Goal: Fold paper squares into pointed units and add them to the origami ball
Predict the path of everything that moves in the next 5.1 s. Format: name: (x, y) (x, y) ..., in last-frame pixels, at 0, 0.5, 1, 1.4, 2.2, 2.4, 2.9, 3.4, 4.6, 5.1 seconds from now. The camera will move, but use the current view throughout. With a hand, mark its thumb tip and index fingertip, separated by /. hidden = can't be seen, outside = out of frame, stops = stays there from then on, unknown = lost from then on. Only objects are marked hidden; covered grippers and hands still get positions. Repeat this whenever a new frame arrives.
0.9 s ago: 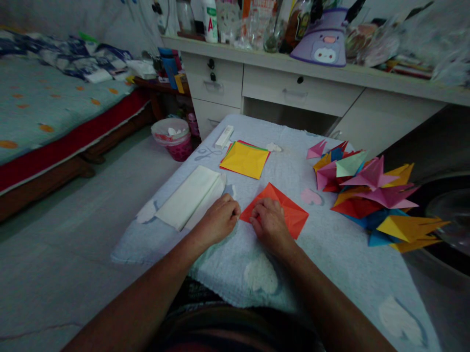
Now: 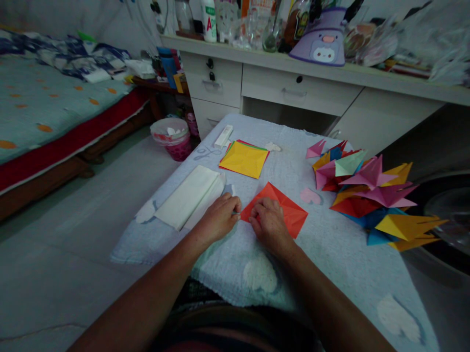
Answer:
orange-red paper square: (273, 210) (273, 210) (273, 211) (271, 208) (269, 206) (269, 205) (281, 201) (277, 206) (264, 206) (264, 206)
left hand: (235, 216)/(238, 216) (229, 213)/(237, 211) (241, 217)/(242, 213) (240, 217)/(242, 214) (269, 225)/(279, 206) (276, 225)/(283, 200) (258, 235)/(271, 237) (245, 220)/(251, 224) (239, 220)/(238, 222) (258, 243)/(264, 243)
right hand: (252, 217)/(252, 219) (252, 218)/(251, 218) (253, 218)/(251, 203) (275, 225)/(279, 199) (301, 216)/(295, 194) (299, 218)/(296, 197) (306, 220)/(296, 205) (296, 227)/(290, 223) (279, 223)/(280, 230) (279, 220)/(281, 224)

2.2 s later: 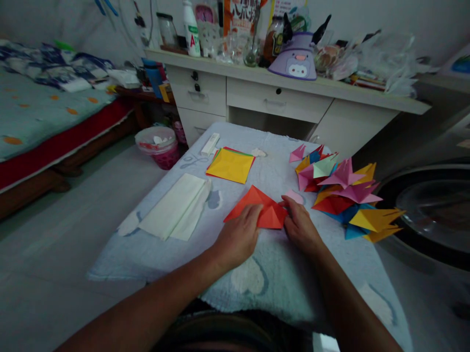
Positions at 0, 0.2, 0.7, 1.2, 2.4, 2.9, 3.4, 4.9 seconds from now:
orange-red paper square: (256, 209) (256, 208) (265, 204) (262, 209) (251, 209) stops
left hand: (256, 228)/(264, 209) (263, 227)/(268, 203) (245, 239)/(257, 239) (232, 224)/(238, 228) (227, 225)/(226, 228) (245, 246)/(251, 246) (250, 250)/(258, 238) (230, 224)/(229, 227)
right hand: (286, 217)/(280, 196) (285, 219)/(280, 199) (290, 220)/(280, 207) (281, 227)/(274, 224) (265, 226)/(266, 232) (265, 222)/(268, 226) (264, 224)/(269, 232) (267, 228)/(273, 235)

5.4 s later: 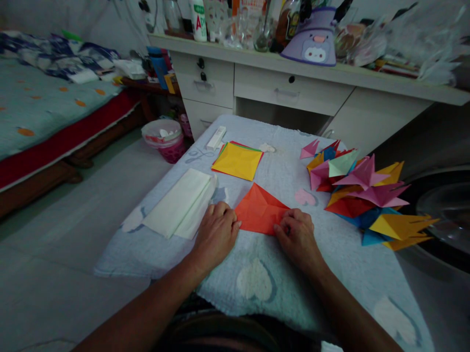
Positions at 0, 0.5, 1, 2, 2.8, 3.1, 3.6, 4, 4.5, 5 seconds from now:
left hand: (237, 222)/(235, 225) (237, 223)/(235, 225) (263, 253)/(270, 238) (262, 256)/(271, 237) (262, 254)/(269, 236) (262, 254)/(268, 237) (263, 256)/(267, 234) (249, 259)/(250, 235) (241, 263)/(247, 238) (238, 266)/(240, 235)
right hand: (277, 226)/(281, 235) (277, 226)/(281, 232) (277, 225)/(281, 219) (283, 219)/(285, 212) (280, 230)/(282, 211) (291, 234)/(286, 209) (272, 232)/(258, 228) (267, 232)/(255, 227) (253, 244)/(245, 227) (252, 246)/(246, 227)

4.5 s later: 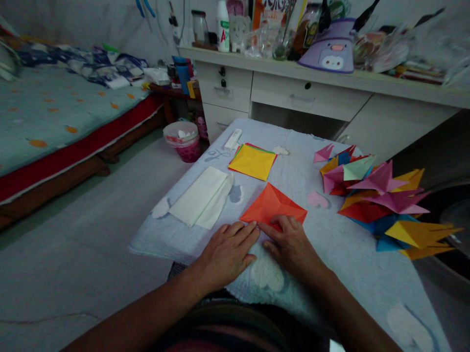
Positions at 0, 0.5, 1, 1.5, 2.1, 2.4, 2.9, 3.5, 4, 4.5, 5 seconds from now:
left hand: (254, 256)/(260, 233) (251, 258)/(254, 230) (244, 255)/(250, 228) (239, 248)/(243, 228) (240, 239)/(239, 223) (252, 236)/(260, 222) (242, 236)/(241, 228) (258, 241)/(263, 235) (258, 240)/(261, 236) (278, 230)/(288, 206) (262, 241)/(273, 244)
right hand: (266, 240)/(258, 224) (264, 242)/(259, 224) (265, 241)/(259, 224) (265, 242)/(259, 224) (264, 242)/(259, 224) (262, 247)/(258, 225) (263, 253)/(262, 228) (275, 257)/(275, 234) (299, 257)/(296, 239) (291, 238)/(292, 224) (305, 234)/(306, 209)

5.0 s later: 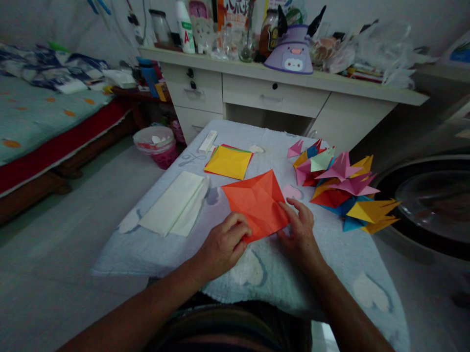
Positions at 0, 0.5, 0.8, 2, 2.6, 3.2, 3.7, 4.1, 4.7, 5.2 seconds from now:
orange-red paper square: (257, 204) (255, 211) (252, 217) (251, 216) (254, 218) (238, 210) (250, 213) stops
left hand: (240, 239)/(250, 240) (233, 241)/(238, 241) (226, 241)/(231, 243) (211, 245)/(234, 232) (228, 233)/(236, 234) (250, 237)/(248, 239) (242, 238)/(243, 239) (246, 243)/(247, 244) (245, 234)/(244, 238) (243, 226)/(243, 223)
right hand: (282, 225)/(280, 202) (284, 226)/(271, 226) (275, 236)/(266, 230) (277, 227)/(268, 228) (281, 226)/(271, 222) (261, 245)/(262, 228) (277, 233)/(271, 235) (277, 236)/(271, 234) (278, 233)/(274, 236) (277, 233)/(276, 236)

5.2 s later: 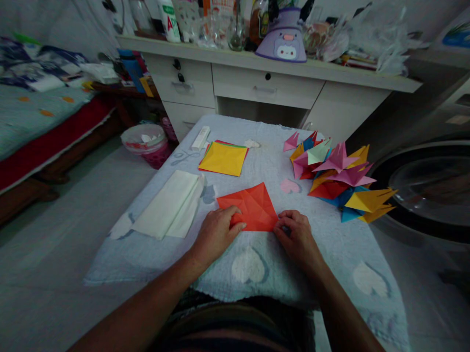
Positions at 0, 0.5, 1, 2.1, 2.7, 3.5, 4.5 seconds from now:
left hand: (242, 223)/(241, 221) (239, 228)/(237, 232) (235, 219)/(232, 226) (234, 218)/(232, 213) (254, 249)/(262, 228) (263, 266)/(267, 233) (264, 265)/(267, 232)
right hand: (277, 228)/(275, 232) (276, 229)/(275, 231) (277, 228)/(276, 231) (276, 227)/(277, 231) (276, 227)/(276, 231) (277, 227)/(278, 231) (292, 242)/(283, 232)

